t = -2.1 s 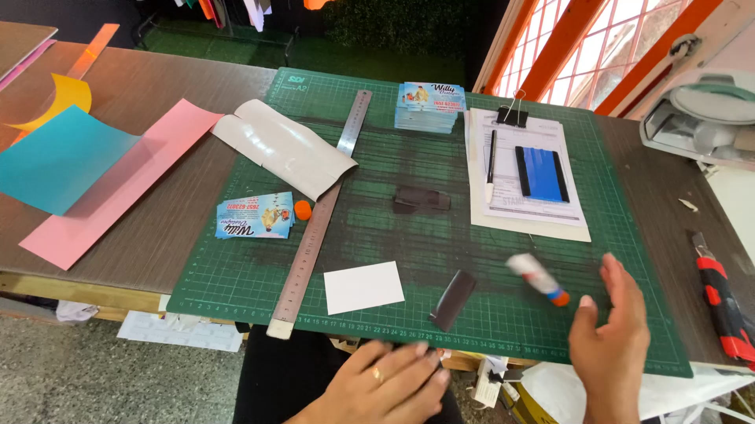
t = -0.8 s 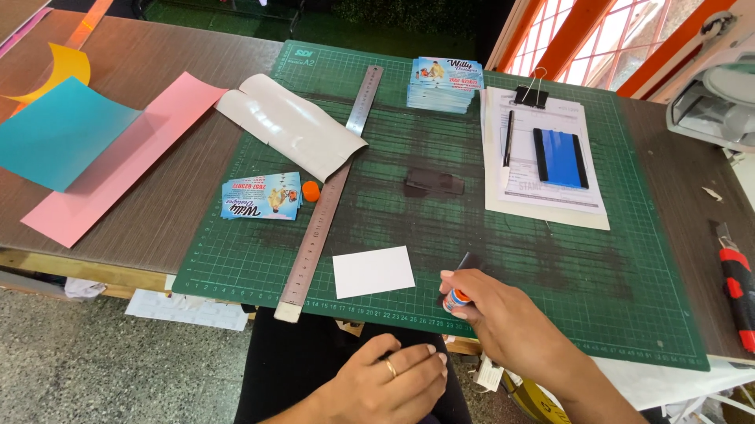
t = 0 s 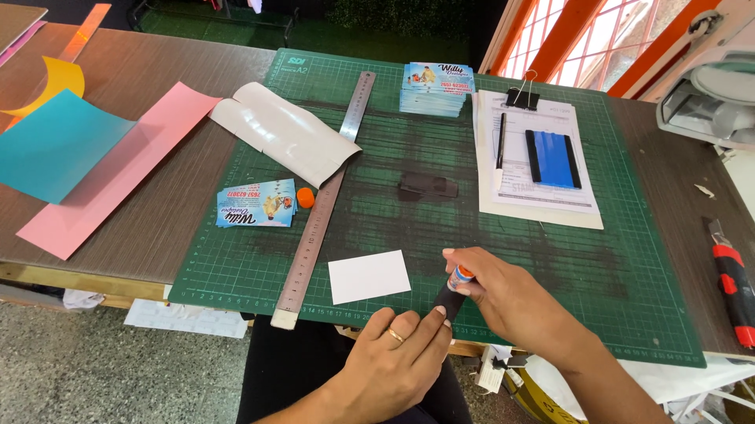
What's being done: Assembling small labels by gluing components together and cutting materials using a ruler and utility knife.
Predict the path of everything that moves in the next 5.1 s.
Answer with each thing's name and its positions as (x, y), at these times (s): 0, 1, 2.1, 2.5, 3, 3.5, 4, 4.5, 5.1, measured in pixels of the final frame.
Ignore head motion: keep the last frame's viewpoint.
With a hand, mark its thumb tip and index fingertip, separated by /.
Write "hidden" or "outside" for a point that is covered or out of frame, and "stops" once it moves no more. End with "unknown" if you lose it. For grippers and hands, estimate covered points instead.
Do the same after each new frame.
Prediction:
glue stick: (460, 278) (482, 271) (460, 261) (460, 262) (486, 255) (478, 248) (483, 244) (485, 273) (457, 299)
left hand: (442, 340)/(447, 327) (447, 324)/(433, 346) (441, 319)/(436, 340) (438, 322)/(438, 342) (439, 319)/(435, 346) (440, 319)/(433, 346) (438, 319)/(434, 346) (431, 335)/(415, 360) (438, 331)/(426, 353)
right hand: (464, 283)/(446, 259) (490, 278)/(472, 254) (461, 268)/(449, 245) (461, 267)/(448, 242) (488, 262)/(477, 235) (481, 256)/(469, 229) (491, 255)/(472, 225) (486, 281)/(473, 269) (463, 308)/(443, 287)

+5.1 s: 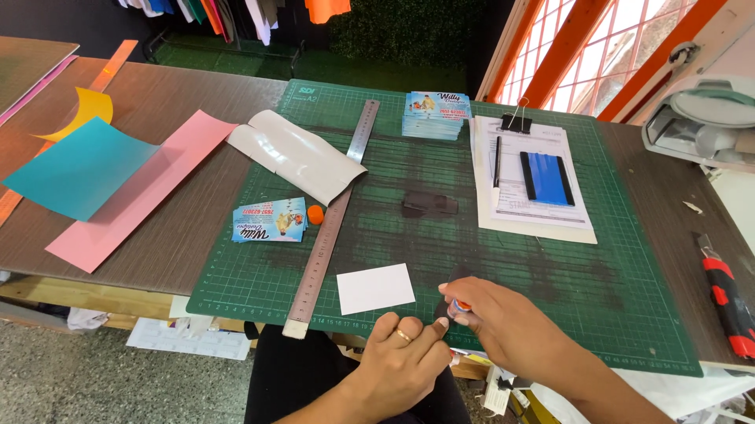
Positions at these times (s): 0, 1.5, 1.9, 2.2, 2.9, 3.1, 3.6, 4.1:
glue stick: (459, 307) (589, 274) stops
black magnet strip: (446, 306) (433, 308) (386, 292) (374, 283) (371, 286) stops
left hand: (441, 335)/(430, 357) (402, 313)/(381, 318) (356, 286)/(332, 290) (331, 277)/(325, 260) (346, 309)/(342, 277) (348, 309)/(345, 280) (347, 304)/(351, 305) (333, 323)/(347, 298)
right hand: (465, 316)/(445, 296) (459, 337)/(473, 320) (425, 298)/(422, 299) (402, 292)/(398, 280) (396, 296)/(394, 289) (396, 294)/(392, 288) (392, 296)/(385, 278) (394, 288)/(385, 279)

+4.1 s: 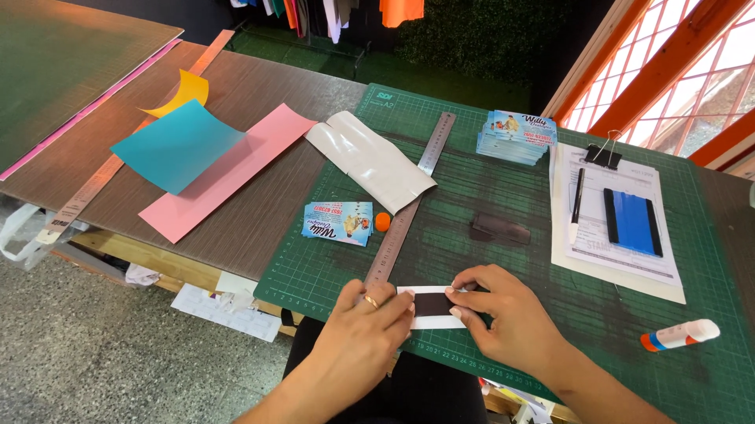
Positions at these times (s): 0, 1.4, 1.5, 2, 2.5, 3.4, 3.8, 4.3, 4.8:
printed business card with white back: (432, 307) (430, 307) (430, 307) (430, 307) (430, 307) (429, 364) (450, 341) (459, 351) (558, 124)
black magnet strip: (432, 304) (428, 304) (428, 304) (428, 304) (428, 304) (425, 361) hidden hidden hidden
left hand: (391, 334)/(408, 311) (383, 348)/(389, 270) (377, 347)/(388, 271) (389, 352)/(409, 308) (395, 360)/(407, 309) (407, 355)/(426, 344) (418, 344)/(418, 297) (424, 343)/(440, 331) (345, 331)/(351, 308)
right hand: (455, 310)/(446, 298) (380, 389)/(410, 300) (379, 395)/(405, 305) (417, 368)/(462, 294) (412, 370)/(451, 286) (452, 369)/(435, 367) (486, 342)/(479, 306) (459, 370)/(482, 325) (588, 120)/(586, 110)

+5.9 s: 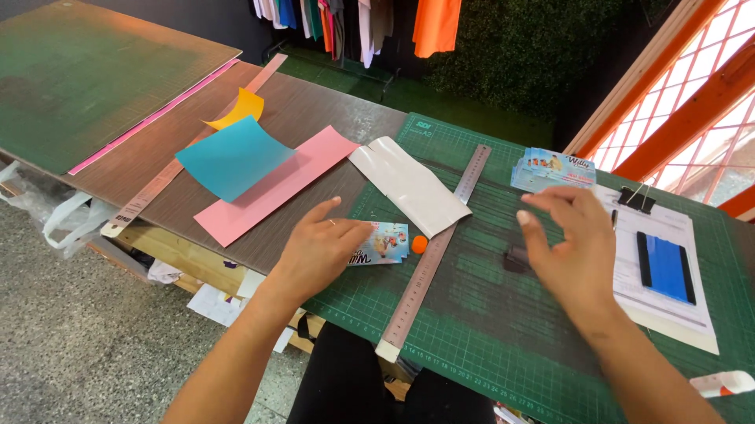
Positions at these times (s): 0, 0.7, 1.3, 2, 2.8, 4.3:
printed business card with white back: (375, 243) (482, 334) (465, 395) (485, 343) (470, 337) (470, 337)
black magnet strip: (517, 259) (517, 259) (517, 259) (517, 259) (541, 274) (545, 267)
black magnet strip: (520, 253) (520, 253) (520, 253) (535, 262) (586, 230) (579, 236)
left hand: (346, 233)/(367, 230) (442, 292)/(462, 277) (496, 416)/(486, 399) (504, 357)/(507, 329) (529, 277)/(544, 257) (529, 263)/(535, 248)
right hand: (528, 215)/(523, 201) (517, 332)/(504, 313) (517, 389)/(497, 378) (539, 278)/(540, 249) (580, 244)/(581, 232) (585, 255)/(568, 241)

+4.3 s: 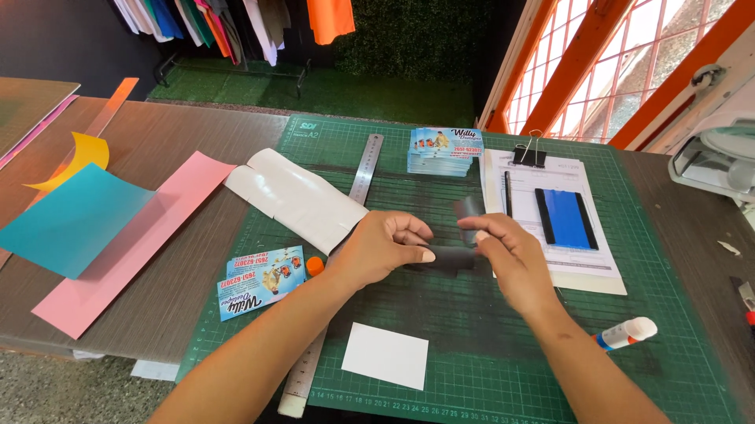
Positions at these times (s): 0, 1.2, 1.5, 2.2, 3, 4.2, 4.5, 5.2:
glue stick: (624, 334) (624, 334) (624, 334) (624, 334) (624, 334) (624, 334) (606, 336) (538, 336)
black magnet strip: (446, 257) (429, 263) (429, 263) (438, 265) (433, 265) (437, 258) (503, 340) (498, 351)
black magnet strip: (470, 217) (449, 236) (450, 231) (466, 224) (462, 242) outside stops
left hand: (427, 258)/(432, 239) (419, 237)/(416, 225) (411, 226)/(415, 217) (424, 261)/(431, 248) (411, 251)/(427, 240) (427, 275)/(439, 253) (494, 355)/(493, 356) outside/(487, 372)
right hand: (479, 236)/(461, 224) (463, 236)/(463, 228) (473, 232)/(468, 232) (480, 225)/(477, 219) (463, 246)/(455, 235) (641, 388)/(702, 306) (595, 350)/(591, 324) (535, 353)/(563, 290)

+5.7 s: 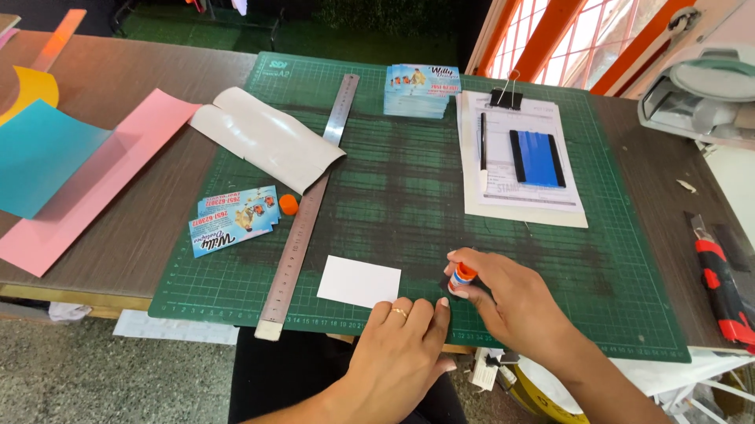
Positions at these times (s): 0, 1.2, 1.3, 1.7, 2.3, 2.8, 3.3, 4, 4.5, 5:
glue stick: (461, 277) (478, 249) (490, 239) (482, 265) (486, 274) (492, 255) (492, 265) (611, 264) stops
black magnet strip: (453, 280) (463, 279) (467, 274) (462, 278) (461, 278) (463, 277) (464, 277) (468, 312) (437, 308) (362, 272)
left hand: (451, 365)/(443, 301) (435, 325)/(451, 295) (433, 326)/(451, 293) (434, 326)/(450, 295) (434, 328)/(451, 296) (433, 327)/(449, 295) (435, 323)/(451, 296) (445, 323)/(449, 326) (405, 303)/(391, 310) (322, 256)/(326, 243)
right hand: (460, 288)/(451, 258) (478, 262)/(469, 229) (502, 249)/(483, 216) (482, 274)/(476, 237) (484, 283)/(479, 245) (492, 263)/(485, 230) (505, 273)/(484, 238) (589, 273)/(609, 258) (473, 314)/(468, 327) (384, 294)/(390, 281)

